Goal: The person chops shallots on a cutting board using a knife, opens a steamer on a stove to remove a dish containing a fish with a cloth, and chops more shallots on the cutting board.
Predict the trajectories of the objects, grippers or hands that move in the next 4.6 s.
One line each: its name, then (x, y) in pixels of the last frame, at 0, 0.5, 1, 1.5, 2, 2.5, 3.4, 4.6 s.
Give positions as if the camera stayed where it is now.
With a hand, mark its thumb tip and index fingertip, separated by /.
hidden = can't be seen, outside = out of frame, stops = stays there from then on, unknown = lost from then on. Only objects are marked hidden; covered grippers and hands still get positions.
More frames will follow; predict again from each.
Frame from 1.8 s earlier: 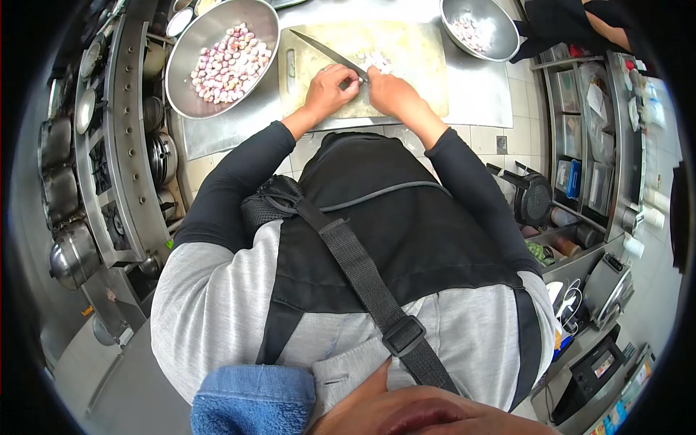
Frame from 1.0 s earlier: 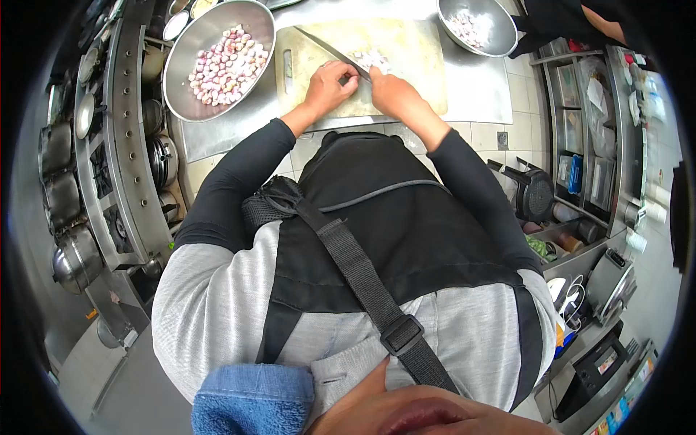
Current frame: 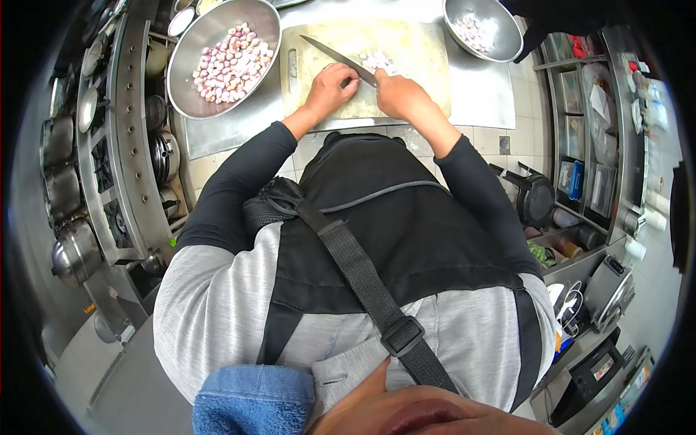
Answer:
large kitchen knife: (345, 61) (343, 56) (338, 86) (358, 59) (349, 60) (342, 63) (338, 57) (335, 78)
small peeled shallot: hidden hidden (243, 40) (362, 75) (359, 76) (357, 77) (354, 80) hidden
left hand: (355, 81)/(355, 77) (252, 58)/(249, 52) (254, 48)/(251, 45) (361, 83)/(362, 79) (355, 80)/(355, 77) (354, 81)/(354, 77) (349, 84)/(351, 79) (212, 40)/(212, 28)
right hand: (383, 88)/(383, 81) (372, 84)/(377, 75) (374, 108)/(378, 100) (394, 91)/(396, 83) (386, 84)/(383, 80) (384, 86)/(382, 80) (377, 83)/(377, 75) (370, 102)/(379, 102)

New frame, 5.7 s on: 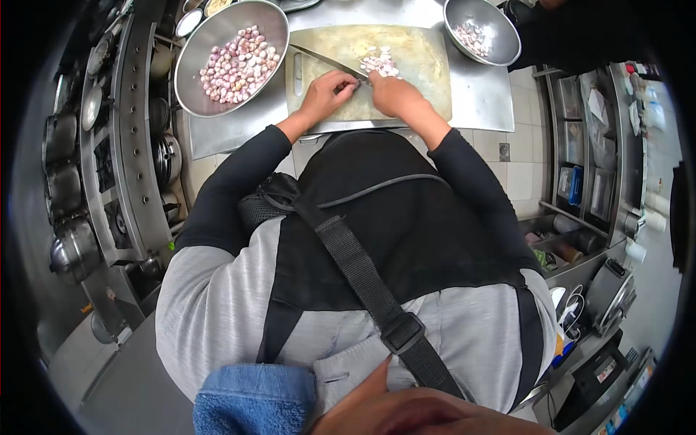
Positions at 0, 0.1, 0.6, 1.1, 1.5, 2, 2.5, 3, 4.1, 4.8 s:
large kitchen knife: (334, 64) (343, 69) (331, 63) (348, 64) (337, 59) (337, 62) (342, 65) (347, 64) (358, 64) (339, 64)
small peeled shallot: hidden hidden hidden hidden hidden hidden hidden (254, 41) (358, 80) (359, 84)

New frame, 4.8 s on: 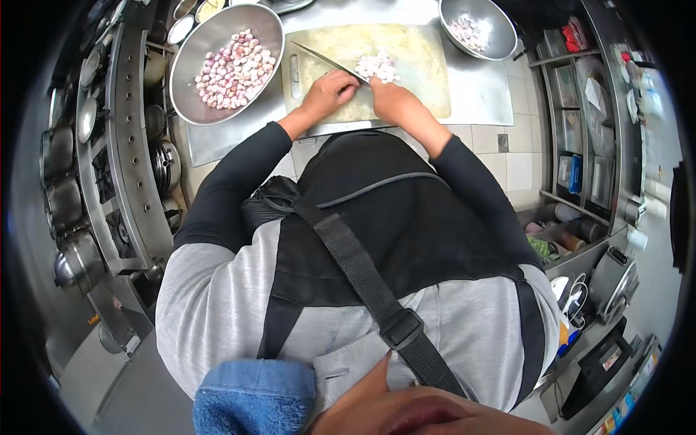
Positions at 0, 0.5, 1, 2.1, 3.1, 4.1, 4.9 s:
large kitchen knife: (336, 65) (340, 69) (339, 66) (342, 79) (344, 64) stops
small peeled shallot: hidden hidden hidden (233, 56) (365, 85) stops
left hand: (353, 89)/(356, 84) (352, 88)/(355, 84) (352, 88)/(354, 85) (238, 56)/(231, 58) (362, 87)/(363, 84) stops

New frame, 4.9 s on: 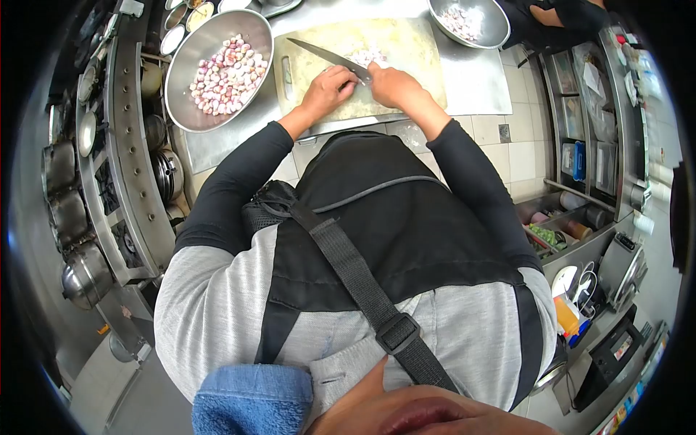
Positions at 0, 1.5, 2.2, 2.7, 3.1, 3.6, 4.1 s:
small peeled shallot: hidden (232, 41) (349, 79) (351, 83) (349, 82) stops
left hand: (352, 85)/(354, 81) (235, 52)/(237, 45) (344, 82)/(348, 79) stops

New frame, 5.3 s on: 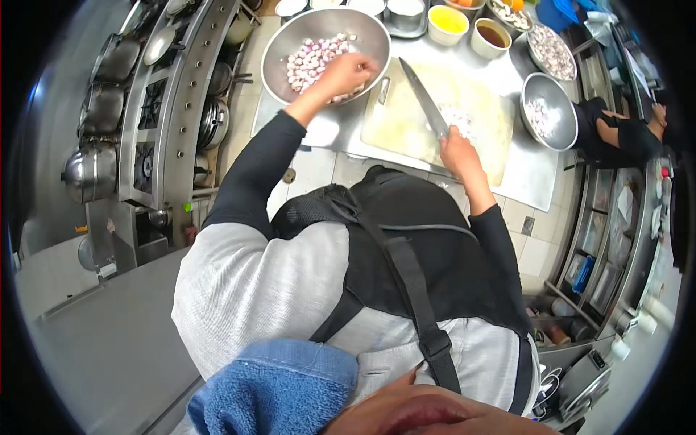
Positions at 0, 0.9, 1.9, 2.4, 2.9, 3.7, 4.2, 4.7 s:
large kitchen knife: (427, 103) (443, 108) (442, 109) (432, 102) (426, 95) (428, 94) (428, 98) (430, 101)
left hand: (369, 81)/(371, 76) (323, 82)/(327, 72) (436, 127)/(435, 123) stops
right hand: (443, 139)/(450, 136) (459, 143)/(467, 141) (459, 144)/(465, 142) (457, 139)/(457, 133) (452, 132)/(452, 127) stops

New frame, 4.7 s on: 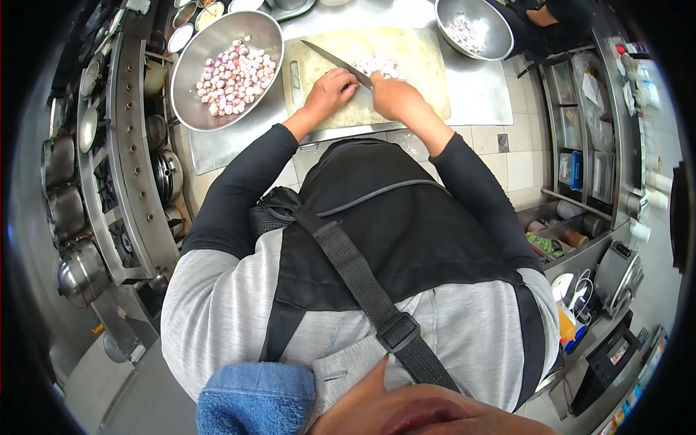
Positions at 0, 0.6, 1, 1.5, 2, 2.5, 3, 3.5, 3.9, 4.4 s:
large kitchen knife: (341, 64) (342, 64) (335, 68) (331, 66) (330, 67) (328, 64) (333, 86) (351, 66) (347, 67) (340, 66)
small peeled shallot: hidden hidden hidden hidden hidden hidden hidden (319, 65) (358, 85) (358, 84)
left hand: (355, 87)/(355, 83) (342, 90)/(347, 84) (349, 92)/(348, 87) (350, 90)/(348, 87) (349, 91)/(347, 88) (344, 89)/(347, 82) (238, 98)/(241, 91) (322, 71)/(318, 63) (356, 87)/(357, 84) (354, 87)/(355, 82)
right hand: (378, 88)/(379, 83) (379, 92)/(381, 86) (380, 91)/(378, 87) (374, 90)/(373, 85) (371, 91)/(372, 87) (365, 88)/(366, 79) (367, 105)/(374, 98) (382, 92)/(388, 84) (385, 95)/(383, 89) (381, 88)/(379, 82)

